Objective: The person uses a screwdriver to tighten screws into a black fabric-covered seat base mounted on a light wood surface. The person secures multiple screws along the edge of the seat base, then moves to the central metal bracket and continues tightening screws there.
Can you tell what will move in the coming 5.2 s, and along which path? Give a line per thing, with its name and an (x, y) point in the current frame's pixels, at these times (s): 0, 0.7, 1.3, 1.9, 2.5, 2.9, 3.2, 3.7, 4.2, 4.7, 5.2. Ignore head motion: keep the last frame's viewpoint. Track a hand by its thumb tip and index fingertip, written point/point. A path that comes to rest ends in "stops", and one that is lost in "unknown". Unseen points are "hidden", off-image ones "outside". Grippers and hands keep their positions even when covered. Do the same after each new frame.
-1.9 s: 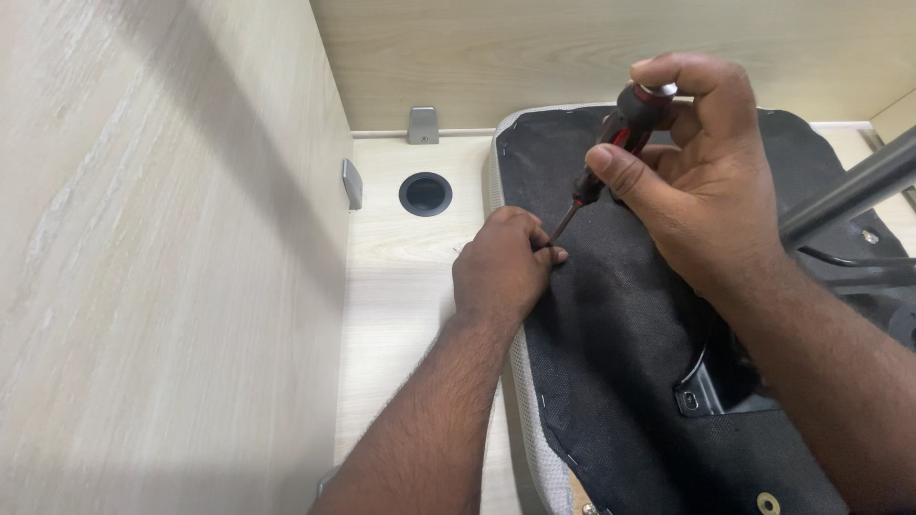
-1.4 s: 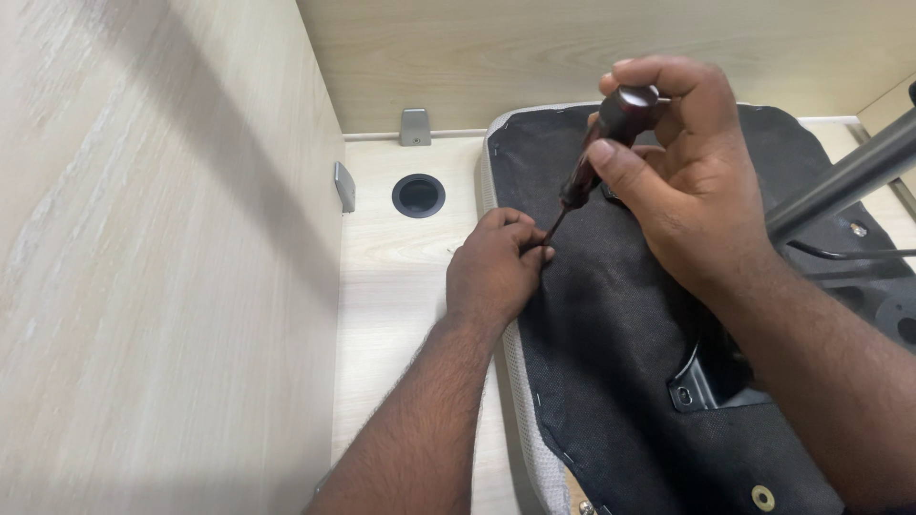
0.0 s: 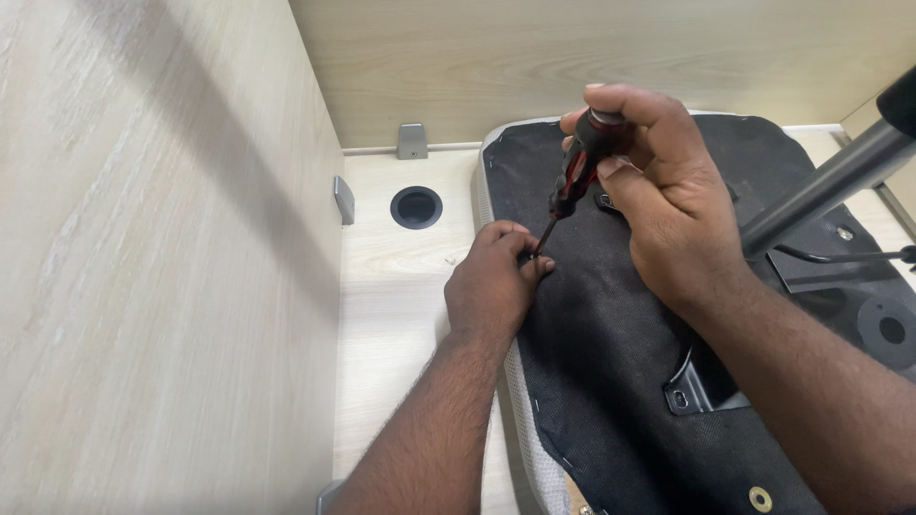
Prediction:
right hand: (611, 164)/(596, 102) (553, 180)/(576, 110) (566, 183)/(585, 103) (560, 176)/(574, 104) (570, 168)/(578, 99) (553, 177)/(580, 107) (597, 163)/(597, 101) (583, 155)/(598, 93) (585, 161)/(605, 90) (563, 165)/(604, 89) (562, 168)/(598, 81)

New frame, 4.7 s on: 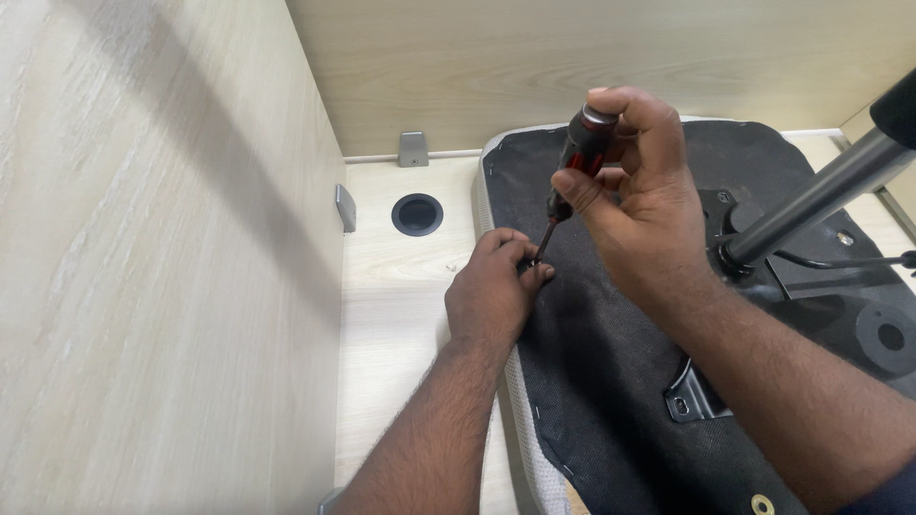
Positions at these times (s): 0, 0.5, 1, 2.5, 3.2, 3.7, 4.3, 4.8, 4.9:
right hand: (558, 173)/(596, 99) (557, 175)/(590, 92) (575, 170)/(597, 98) (604, 165)/(623, 80) (551, 182)/(600, 90) (556, 171)/(579, 94) (562, 164)/(586, 90) (563, 160)/(582, 82) (585, 159)/(593, 82)

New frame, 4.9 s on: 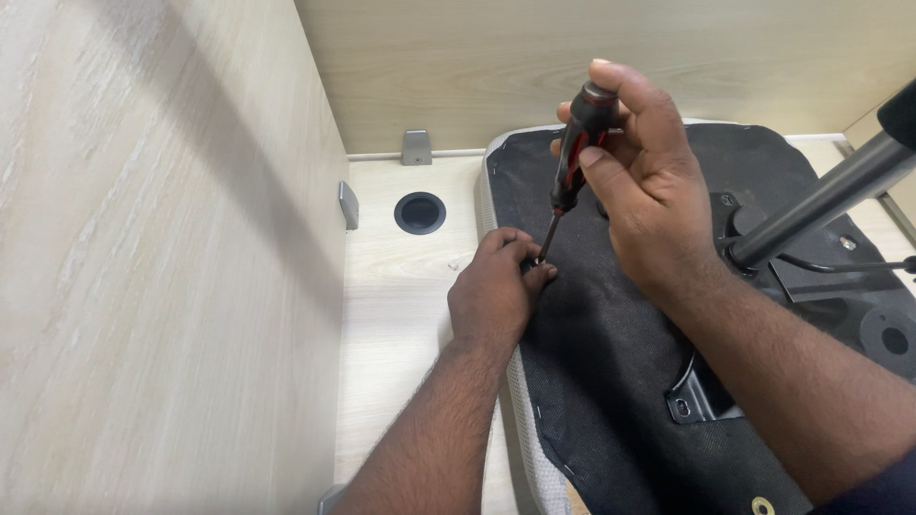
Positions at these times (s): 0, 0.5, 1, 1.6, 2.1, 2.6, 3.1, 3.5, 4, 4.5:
right hand: (594, 156)/(605, 78) (604, 159)/(608, 75) (579, 157)/(609, 75) (568, 157)/(606, 89) (563, 167)/(610, 77) (577, 157)/(614, 75) (575, 161)/(608, 84) (600, 152)/(608, 76) (596, 155)/(620, 67) (583, 152)/(603, 75)

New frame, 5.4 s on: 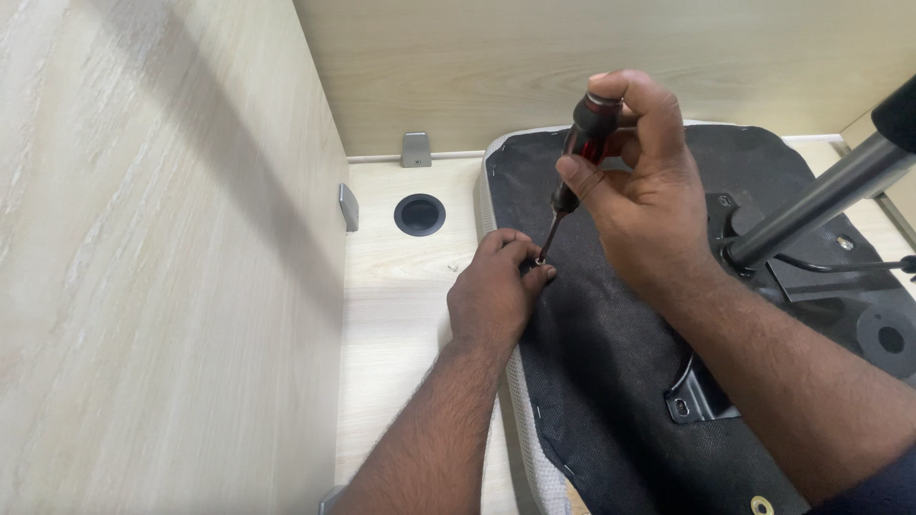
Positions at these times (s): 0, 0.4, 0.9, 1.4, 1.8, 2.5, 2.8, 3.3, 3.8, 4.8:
red and black screwdriver: (580, 163) (579, 163) (581, 162) (583, 158) (588, 158) (566, 161) (560, 166) (573, 162) stops
right hand: (565, 157)/(599, 86) (561, 166)/(605, 87) (560, 165)/(605, 85) (566, 159)/(611, 76) (593, 154)/(626, 74) (570, 169)/(589, 98) (545, 180)/(573, 95) (551, 177)/(603, 95) (583, 160)/(602, 84) (603, 158)/(615, 69)

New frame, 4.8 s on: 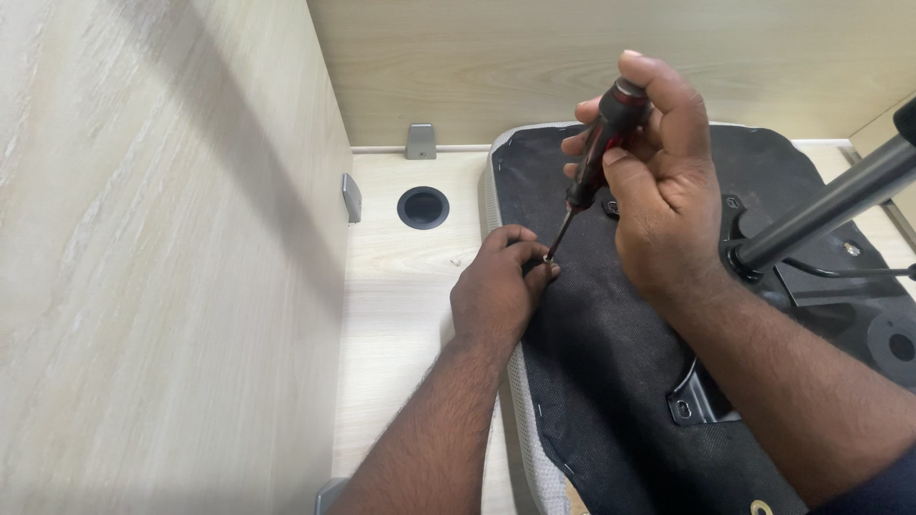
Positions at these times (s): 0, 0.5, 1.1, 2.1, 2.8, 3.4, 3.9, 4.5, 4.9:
right hand: (619, 153)/(638, 61) (613, 150)/(648, 57) (621, 148)/(634, 64) (601, 150)/(644, 70) (571, 160)/(619, 80) (600, 152)/(625, 66) (629, 146)/(656, 69) (608, 149)/(629, 70) (577, 149)/(612, 72)

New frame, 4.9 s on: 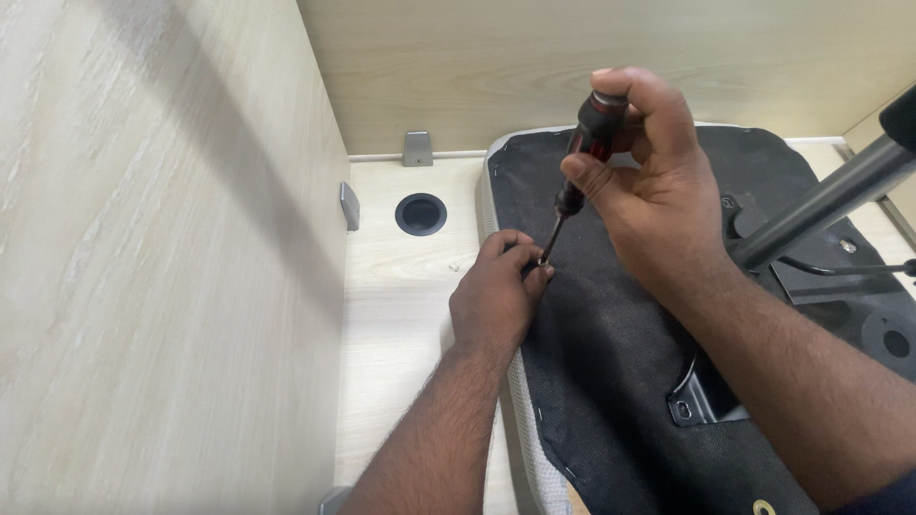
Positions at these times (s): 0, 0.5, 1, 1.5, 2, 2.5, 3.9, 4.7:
right hand: (568, 157)/(599, 81) (571, 142)/(598, 67) (580, 151)/(618, 82) (585, 141)/(604, 71) (598, 150)/(611, 72) (599, 149)/(617, 64) (575, 159)/(612, 82) (590, 154)/(604, 68)

